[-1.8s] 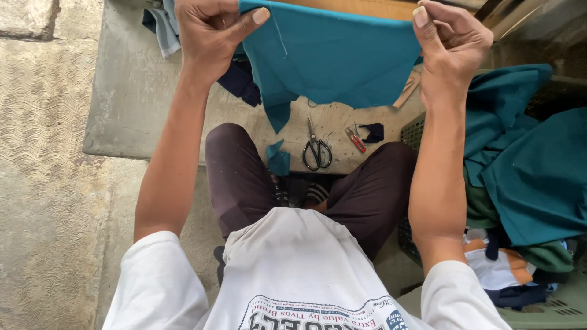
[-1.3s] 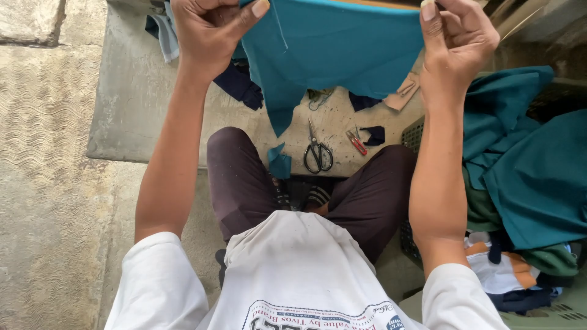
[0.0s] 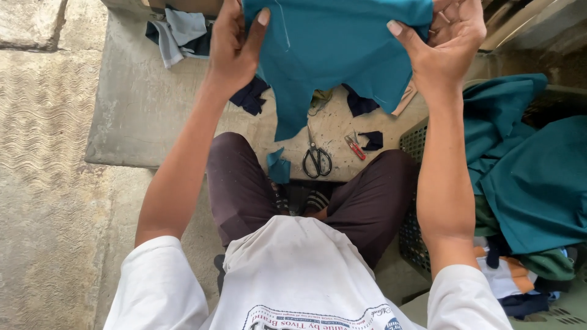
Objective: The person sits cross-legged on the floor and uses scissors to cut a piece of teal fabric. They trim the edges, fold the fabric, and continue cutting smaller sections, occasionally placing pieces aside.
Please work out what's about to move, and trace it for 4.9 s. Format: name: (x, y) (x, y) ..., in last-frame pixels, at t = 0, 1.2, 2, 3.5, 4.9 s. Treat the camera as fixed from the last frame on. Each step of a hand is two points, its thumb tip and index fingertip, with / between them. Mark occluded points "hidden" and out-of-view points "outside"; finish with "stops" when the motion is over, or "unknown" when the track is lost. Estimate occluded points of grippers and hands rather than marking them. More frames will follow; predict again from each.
teal fabric piece with chalk mark: (332, 48) (329, 66) (337, 57) (304, 94) (324, 95)
left hand: (264, 23)/outside (308, 98)/(290, 38) (312, 99)/(311, 71) (310, 64)/(312, 59) (309, 96)/(313, 69)
right hand: (394, 19)/outside (373, 28)/(380, 27) (388, 20)/(394, 16) (329, 80)/(326, 54) (346, 91)/(346, 85)

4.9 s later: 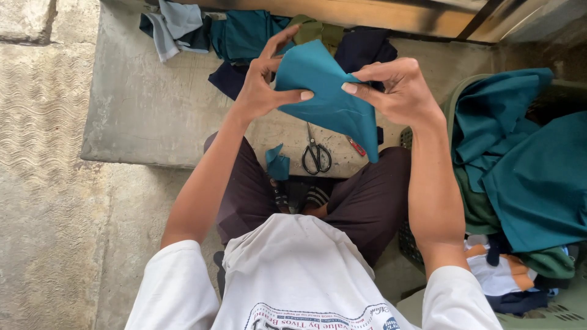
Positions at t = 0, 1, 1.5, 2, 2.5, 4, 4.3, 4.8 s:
teal fabric piece with chalk mark: (326, 92) (316, 77) (320, 93) (325, 82) (318, 69) (309, 101) (311, 105) (317, 100)
left hand: (310, 92)/(314, 64) (309, 56)/(300, 59) (317, 112)/(315, 41) (302, 85)/(281, 92) (285, 43)/(289, 54) (256, 46)/(277, 47) (264, 86)/(304, 103) (297, 96)/(297, 70)
right hand: (348, 88)/(348, 81) (355, 65)/(366, 55) (340, 69)/(340, 60) (366, 53)/(365, 42) (361, 63)/(356, 53) (332, 103)/(323, 98) (333, 102)/(326, 95) (338, 103)/(330, 90)

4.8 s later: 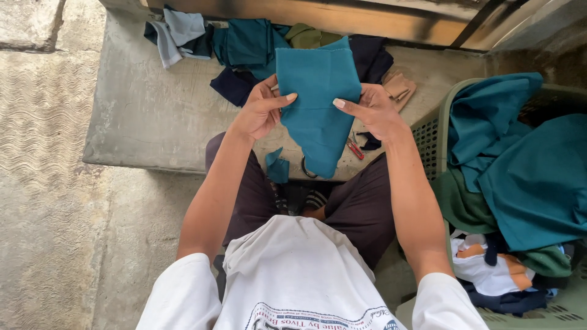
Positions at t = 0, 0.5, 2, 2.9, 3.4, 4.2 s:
teal fabric piece with chalk mark: (316, 101) (320, 95) (312, 113) (306, 118) (280, 96) (299, 72)
left hand: (297, 97)/(297, 73) (301, 86)/(283, 52) (297, 81)/(295, 81) (298, 117)/(285, 94) (274, 107)/(251, 91) (299, 83)/(288, 79)
right hand: (336, 104)/(328, 91) (336, 89)/(329, 78) (324, 94)/(325, 79) (315, 123)/(317, 104) (313, 126)/(340, 104) (307, 85)/(313, 75)

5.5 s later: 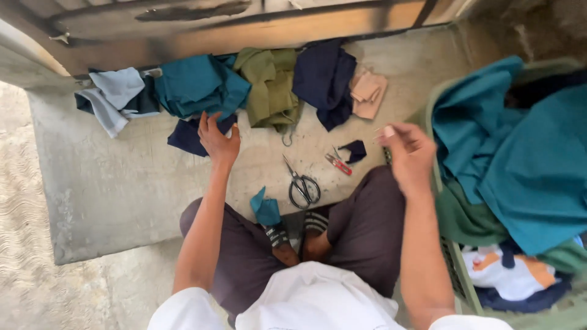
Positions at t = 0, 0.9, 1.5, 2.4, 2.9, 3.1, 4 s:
long teal fabric piece: (470, 105) (420, 68) (421, 62) (269, 120) (231, 125) (222, 131) (198, 154)
left hand: (235, 126)/(220, 115) (290, 138)/(282, 127) (303, 128)/(296, 110) (184, 105)/(194, 104) (126, 123)/(131, 129) (134, 121)/(135, 127) (206, 116)/(203, 93)
right hand: (386, 130)/(389, 124) (428, 71)/(435, 67) (455, 15)/(455, 50) (340, 93)/(340, 75) (350, 111)/(349, 100) (334, 124)/(326, 115) (251, 113)/(245, 108)

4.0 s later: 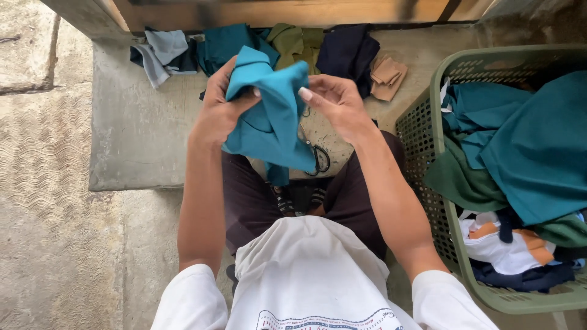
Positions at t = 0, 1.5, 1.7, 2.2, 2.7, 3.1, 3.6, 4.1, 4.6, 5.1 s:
long teal fabric piece: (268, 115) (260, 112) (263, 121) (269, 143) (262, 145) (259, 146) (262, 149) (264, 153) (245, 143) (257, 146)
black-handled scissors: (316, 154) (316, 154) (316, 154) (316, 154) (316, 154) (305, 148) (322, 134) (324, 87) (327, 86) (336, 98)
left hand: (261, 88)/(262, 65) (222, 89)/(213, 69) (266, 110)/(243, 60) (295, 103)/(295, 117) (284, 105)/(285, 97) (285, 116)/(285, 102) (291, 125)/(293, 102) (298, 135)/(304, 110) (287, 130)/(283, 138) (291, 134)/(305, 129)
right hand: (304, 93)/(298, 87) (329, 100)/(327, 85) (314, 109)/(307, 93) (309, 105)/(301, 88) (314, 136)/(319, 135) (313, 160)/(320, 151) (313, 143)/(321, 147) (307, 131)/(327, 133) (307, 121)/(323, 125) (313, 124)/(328, 132)

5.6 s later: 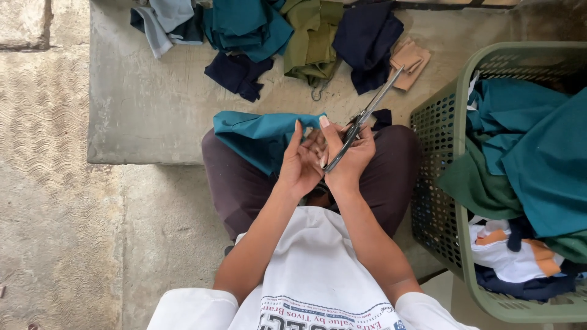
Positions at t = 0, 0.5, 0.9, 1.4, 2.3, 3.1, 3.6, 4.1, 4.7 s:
long teal fabric piece: (261, 136) (261, 135) (265, 128) (270, 126) (289, 143) (295, 141) (285, 141) stops
black-handled scissors: (361, 119) (359, 128) (391, 134) (398, 127) (434, 147) (443, 150) (351, 173) (391, 163) hidden
left hand: (301, 124)/(323, 128) (303, 124)/(314, 130) (282, 125)/(296, 126) (284, 126)/(288, 137) (337, 116)/(339, 122) (339, 120)/(337, 129) (325, 119)/(327, 117) (312, 128)/(315, 117) (320, 137)/(318, 114)
right hand: (324, 120)/(337, 132) (331, 123)/(342, 137) (343, 120)/(355, 137) (344, 118)/(361, 130) (356, 123)/(375, 128) (360, 128)/(373, 138) (340, 171)/(329, 186) (326, 148)/(326, 135) (311, 137)/(336, 135)

